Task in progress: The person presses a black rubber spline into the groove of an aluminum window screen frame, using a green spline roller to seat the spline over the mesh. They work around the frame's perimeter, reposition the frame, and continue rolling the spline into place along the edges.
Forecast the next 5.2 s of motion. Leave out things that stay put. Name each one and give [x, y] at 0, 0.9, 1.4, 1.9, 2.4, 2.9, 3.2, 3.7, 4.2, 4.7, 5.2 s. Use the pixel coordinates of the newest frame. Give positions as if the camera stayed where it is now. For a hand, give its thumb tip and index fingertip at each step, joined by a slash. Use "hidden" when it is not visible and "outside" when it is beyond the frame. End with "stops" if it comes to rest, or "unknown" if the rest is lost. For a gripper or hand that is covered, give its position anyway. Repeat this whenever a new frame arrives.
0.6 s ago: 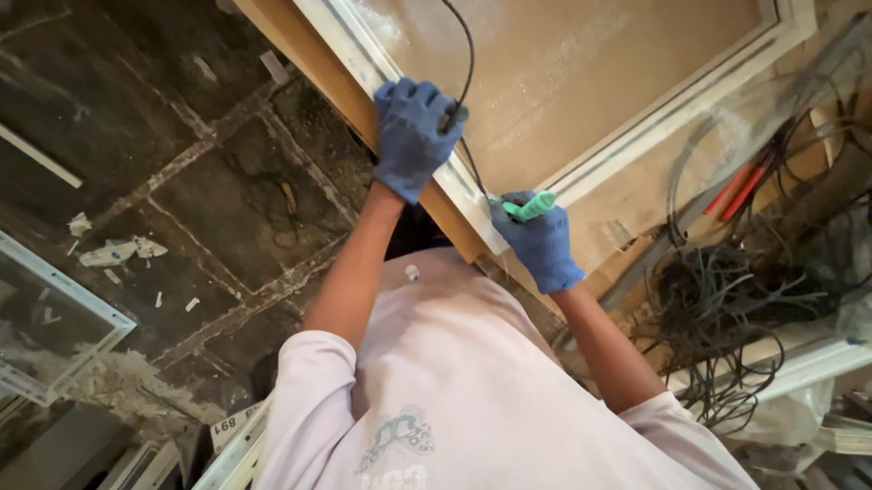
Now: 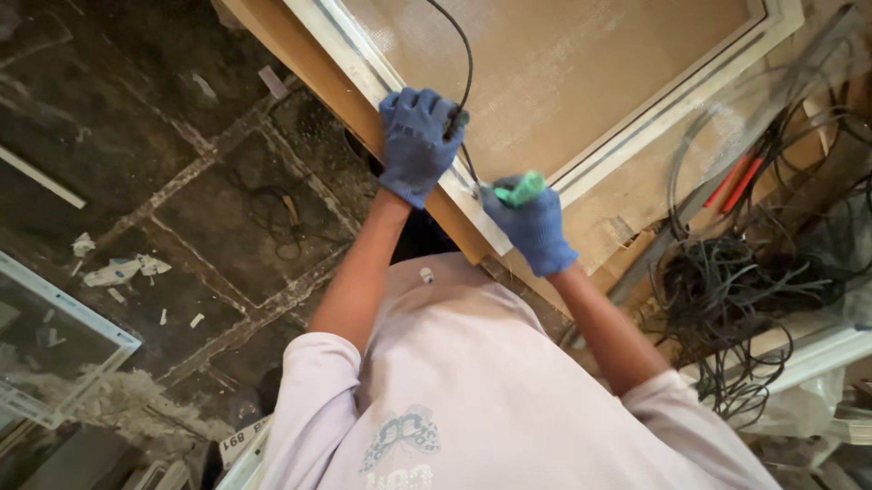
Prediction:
green spline roller: [519, 191] [535, 220] [534, 209] [532, 205] [500, 165] [543, 224] [566, 232] [552, 163] [510, 135] [473, 203] [516, 141]
black rubber spline cord: [465, 98] [462, 96] [453, 71] [436, 69] [443, 69] [442, 65] [438, 58] [481, 206] [424, 124] [438, 142] [447, 159]
left hand: [464, 115]/[452, 115] [462, 115]/[452, 112] [463, 82]/[453, 80] [441, 74]/[433, 68] [444, 82]/[434, 74] [441, 78]/[431, 71] [434, 71]/[429, 62] [486, 260]/[498, 250] [388, 115]/[361, 113] [409, 145]/[398, 142] [435, 189]/[432, 181]
right hand: [484, 190]/[494, 187] [508, 220]/[516, 220] [503, 211]/[512, 208] [496, 206]/[504, 198] [468, 176]/[476, 175] [510, 229]/[518, 226] [528, 234]/[530, 228] [507, 162]/[500, 146] [472, 155]/[478, 146] [463, 194]/[469, 172] [475, 149]/[474, 132]

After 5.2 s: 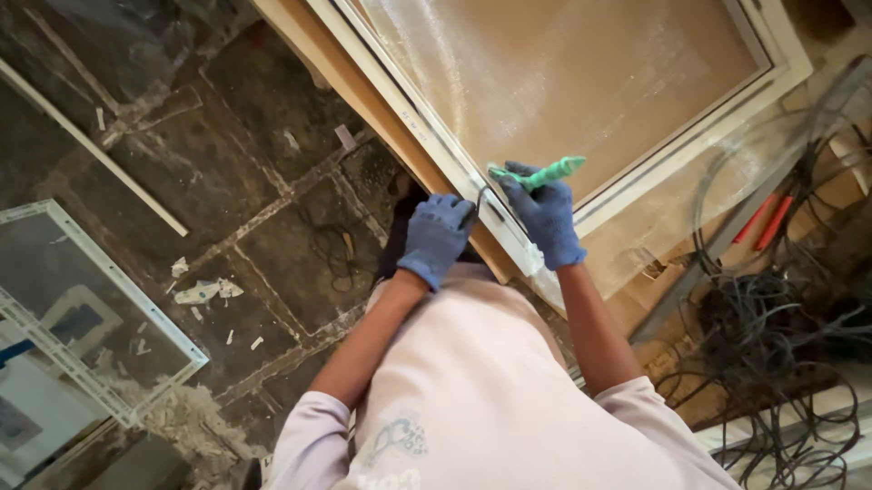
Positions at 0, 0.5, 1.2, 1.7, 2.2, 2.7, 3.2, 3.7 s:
green spline roller: [542, 176] [531, 169] [504, 152] [514, 152] [514, 102] [514, 215] [520, 209] [512, 213]
black rubber spline cord: [482, 192] [471, 196] [475, 196] [475, 191] [457, 193] [462, 109] [459, 103] [459, 119]
left hand: [471, 217]/[469, 211] [465, 174]/[451, 194] [469, 181]/[467, 202] [469, 177]/[471, 197] [440, 204]/[423, 213] [445, 59]/[438, 59] [480, 134]/[465, 141] [465, 136]/[449, 137]
right hand: [505, 182]/[506, 168] [500, 184]/[505, 176] [474, 167]/[481, 167] [482, 171]/[489, 173] [475, 123]/[473, 123] [497, 219]/[503, 202] [491, 207]/[498, 197] [486, 206]/[494, 202]

